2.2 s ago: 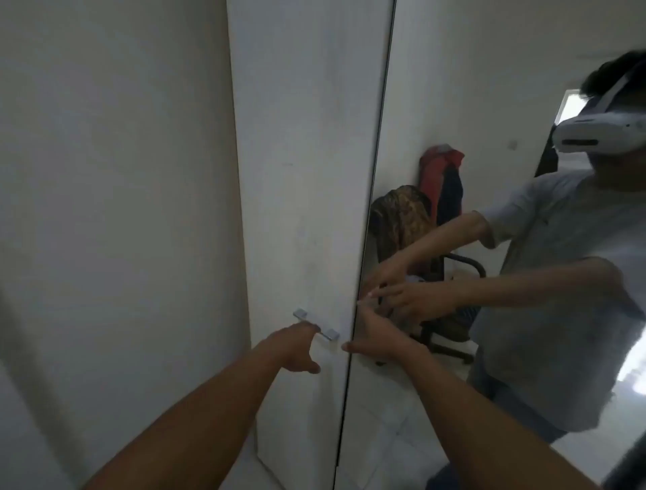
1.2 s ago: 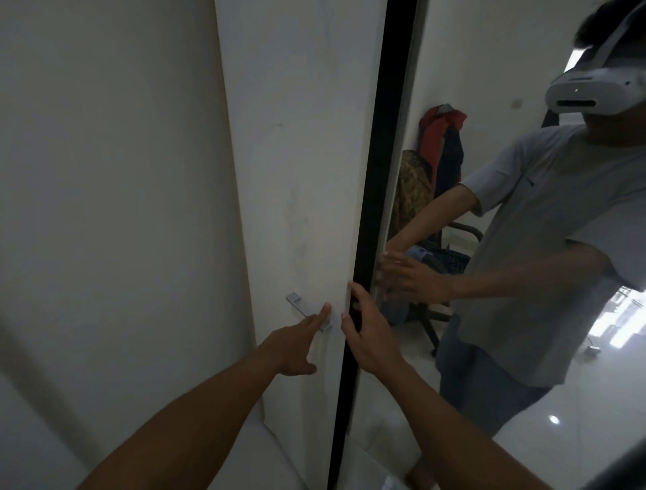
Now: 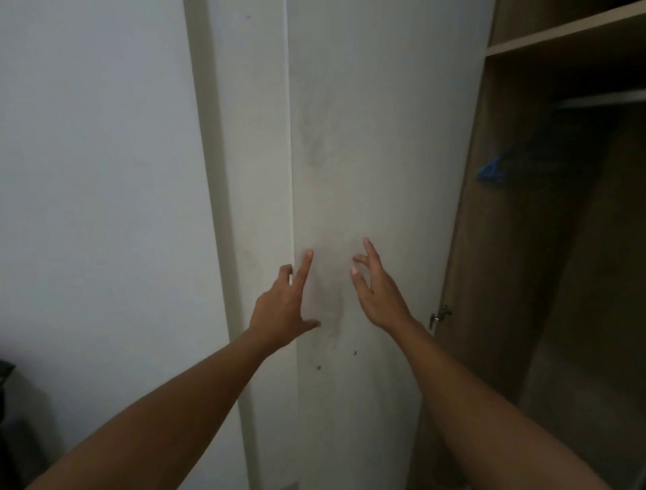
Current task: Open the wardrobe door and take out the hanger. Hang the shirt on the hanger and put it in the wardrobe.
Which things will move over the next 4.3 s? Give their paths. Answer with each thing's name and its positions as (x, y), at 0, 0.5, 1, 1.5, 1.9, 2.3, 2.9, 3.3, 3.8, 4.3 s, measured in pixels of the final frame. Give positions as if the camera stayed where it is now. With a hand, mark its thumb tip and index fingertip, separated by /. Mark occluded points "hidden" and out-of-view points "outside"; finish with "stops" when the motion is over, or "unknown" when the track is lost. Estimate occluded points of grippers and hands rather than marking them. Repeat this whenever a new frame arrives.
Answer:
white wardrobe door: (373, 232) (360, 216) (358, 206) (354, 137) stops
blue plastic hanger: (540, 162) (540, 162) (540, 162) (540, 162) (541, 155) (549, 150) (569, 143) (561, 179) (547, 189) (402, 182)
left hand: (325, 326)/(308, 250) (332, 283)/(318, 227) (344, 278)/(346, 229) (464, 208)/(485, 161) (525, 177)/(533, 134) (535, 172)/(546, 135) (549, 140)/(546, 135) (536, 177)/(557, 160) (503, 212)/(539, 174) (362, 227)/(376, 165)
right hand: (352, 267)/(366, 238) (373, 275)/(387, 229) (384, 276)/(389, 231) (487, 210)/(523, 166) (523, 176)/(562, 143) (532, 183)/(569, 139) (556, 171)/(594, 133) (537, 208)/(574, 182) (521, 223)/(561, 182) (388, 229)/(418, 163)

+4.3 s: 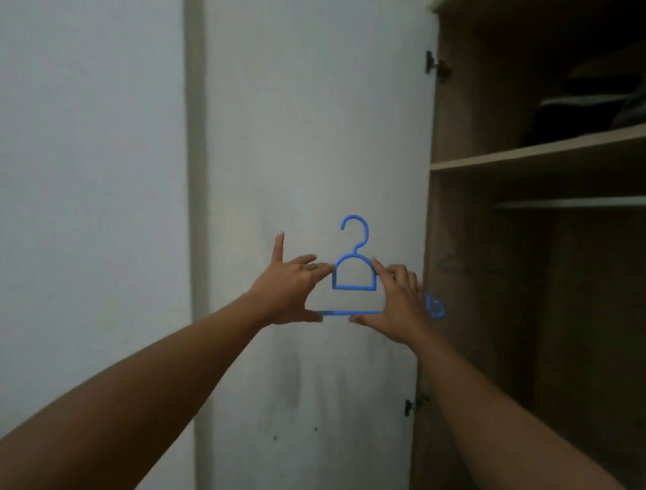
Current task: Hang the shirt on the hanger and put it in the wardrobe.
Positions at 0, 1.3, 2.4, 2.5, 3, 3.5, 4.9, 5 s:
blue plastic hanger: (354, 277) outside outside outside outside outside outside outside
left hand: (322, 315)/(335, 259) outside outside outside outside outside outside outside
right hand: (347, 317)/(373, 257) outside outside outside outside outside outside outside

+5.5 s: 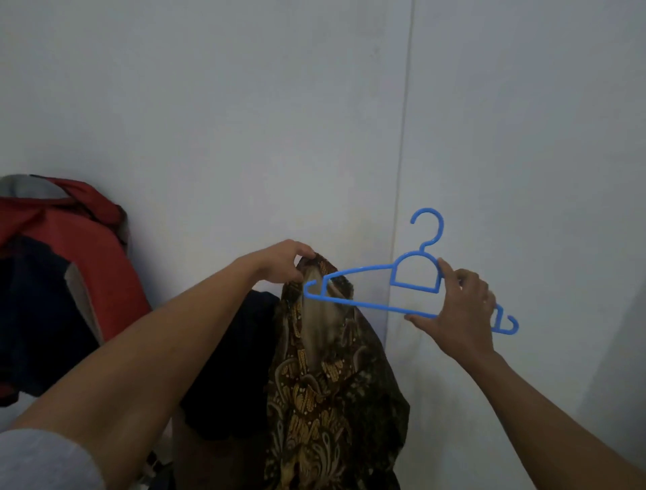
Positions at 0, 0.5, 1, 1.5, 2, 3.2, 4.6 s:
blue plastic hanger: (416, 277) (420, 157) (385, 40) outside outside outside outside
brown batik shirt: (333, 389) (319, 291) (314, 218) (260, 171) (202, 136) (235, 169) (220, 187)
left hand: (299, 276)/(312, 252) (315, 173)/(316, 127) (354, 79)/outside outside outside outside (195, 22)/outside
right hand: (405, 317)/(441, 263) (406, 206)/(457, 134) (361, 97)/(435, 2) outside outside outside outside

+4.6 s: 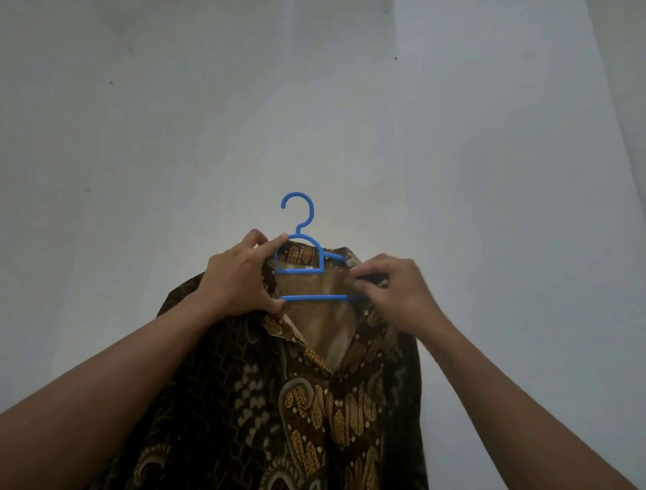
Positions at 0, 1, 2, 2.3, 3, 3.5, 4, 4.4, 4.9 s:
blue plastic hanger: (299, 260) (331, 299) (345, 301) (328, 313) (325, 334) (406, 325) outside hidden hidden
brown batik shirt: (288, 394) (327, 428) (340, 433) (310, 438) (319, 452) (388, 470) outside hidden hidden
left hand: (290, 305)/(285, 233) (305, 272)/(315, 250) (326, 344)/(327, 272) (309, 345)/(308, 277) (315, 381)/(318, 306) (394, 378)/(391, 290) outside outside unknown
right hand: (354, 282)/(348, 272) (336, 268)/(335, 270) (339, 268)/(337, 256) (341, 289)/(346, 266) (325, 314)/(329, 278) (441, 434)/(435, 293) outside unknown

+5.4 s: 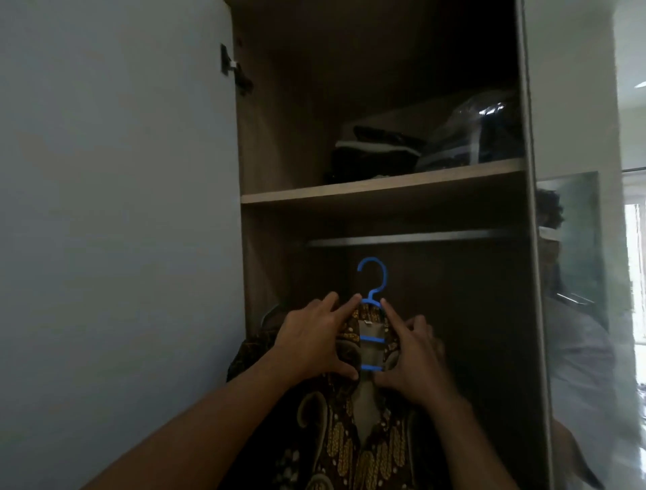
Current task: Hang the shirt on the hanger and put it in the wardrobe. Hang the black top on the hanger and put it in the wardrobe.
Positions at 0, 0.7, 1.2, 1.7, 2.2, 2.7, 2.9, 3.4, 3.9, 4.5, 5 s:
blue plastic hanger: (371, 327) (390, 276) (394, 273) (400, 278) (406, 274) (406, 274) (406, 274) (406, 274) (406, 274) (406, 274) hidden
brown batik shirt: (348, 429) (380, 332) (384, 337) (388, 345) (393, 329) (393, 329) (393, 329) (393, 329) (393, 329) (393, 329) hidden
teal wire hanger: (293, 308) (293, 308) (293, 308) (293, 308) (299, 300) (303, 302) (307, 297) (316, 298) (284, 306) (78, 362) hidden
left hand: (359, 371)/(360, 288) (381, 302)/(381, 255) (384, 301)/(385, 247) (381, 307)/(374, 257) (308, 289)/(304, 262) (303, 319)/(302, 276) (295, 311)/(301, 274) (304, 304)/(310, 273) (277, 315)/(282, 275) outside unknown
right hand: (370, 372)/(382, 294) (386, 310)/(397, 265) (394, 308)/(403, 258) (396, 305)/(404, 258) (314, 268)/(311, 257) (322, 298)/(320, 262) (325, 316)/(325, 260) (334, 326)/(331, 287) (309, 336)/(308, 305) outside/(126, 306) unknown

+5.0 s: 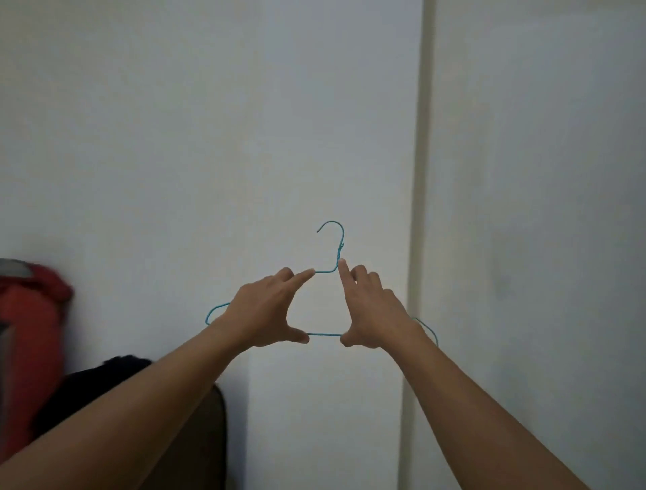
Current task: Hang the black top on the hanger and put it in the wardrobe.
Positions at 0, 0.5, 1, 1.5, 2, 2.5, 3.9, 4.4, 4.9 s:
teal wire hanger: (325, 297) (182, 351) (142, 369) (150, 398) (138, 395) (138, 398) (151, 396) (191, 410) (170, 401)
black top: (96, 394) (96, 394) (96, 394) (87, 408) (83, 412) (84, 413) (97, 417) (112, 419) (112, 421)
left hand: (313, 337)/(314, 265) (164, 381)/(169, 324) (118, 359)/(114, 338) (117, 367)/(120, 361) (96, 395)/(94, 397) (110, 382)/(116, 377) (117, 370)/(124, 362) (118, 374)/(125, 360) (125, 375)/(121, 375)
right hand: (344, 338)/(344, 259) (190, 381)/(197, 316) (151, 388)/(154, 334) (149, 418)/(161, 363) (142, 413)/(145, 359) (142, 417)/(147, 362) (150, 418)/(162, 364) (177, 441)/(198, 382) (156, 426)/(185, 377)

